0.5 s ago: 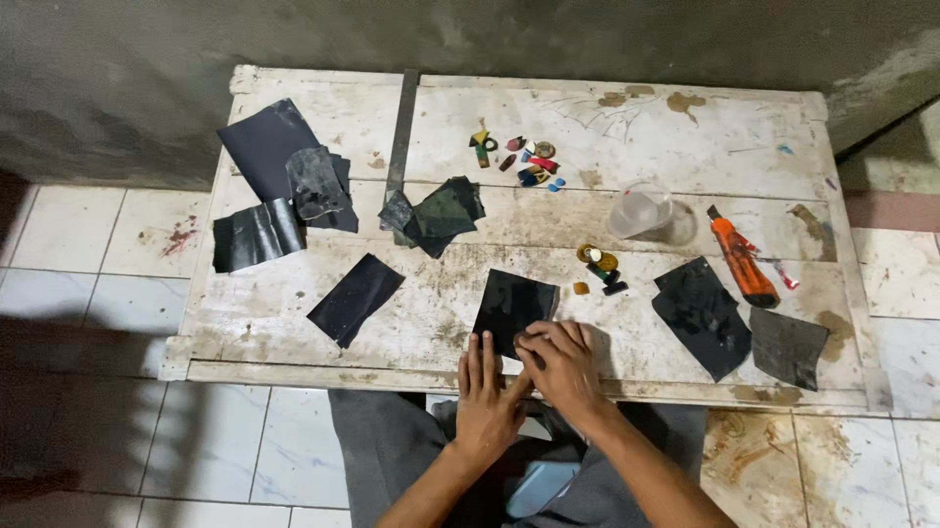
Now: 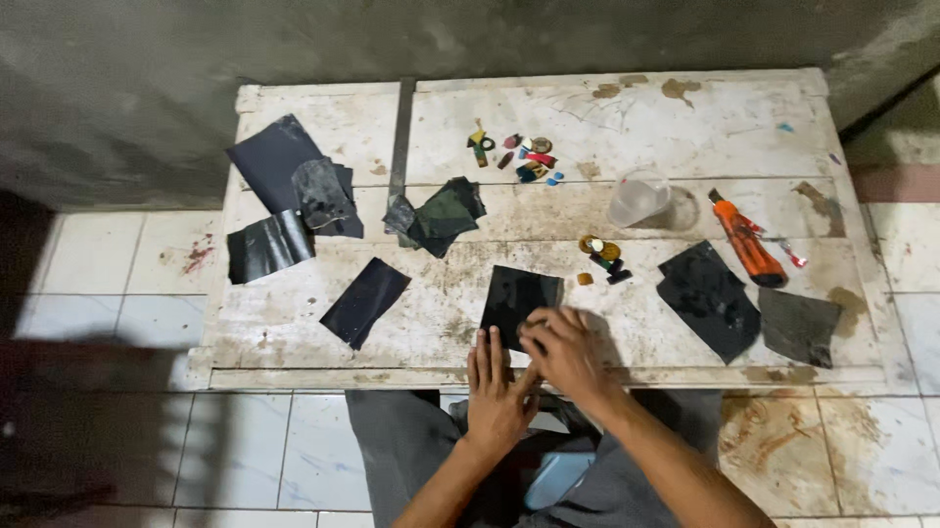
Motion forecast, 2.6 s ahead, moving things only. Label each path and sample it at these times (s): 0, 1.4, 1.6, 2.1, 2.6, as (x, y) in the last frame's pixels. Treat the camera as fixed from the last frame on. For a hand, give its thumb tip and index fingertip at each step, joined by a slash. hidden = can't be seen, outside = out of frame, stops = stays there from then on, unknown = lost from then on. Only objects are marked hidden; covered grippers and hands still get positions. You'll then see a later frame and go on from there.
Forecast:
small dark workpiece: (538, 348) hidden (533, 293) (534, 315) (545, 346)
right hand: (522, 340)/(523, 328) (527, 326)/(526, 317) (522, 284)/(525, 283) (520, 309)/(526, 300) (533, 336)/(535, 329)

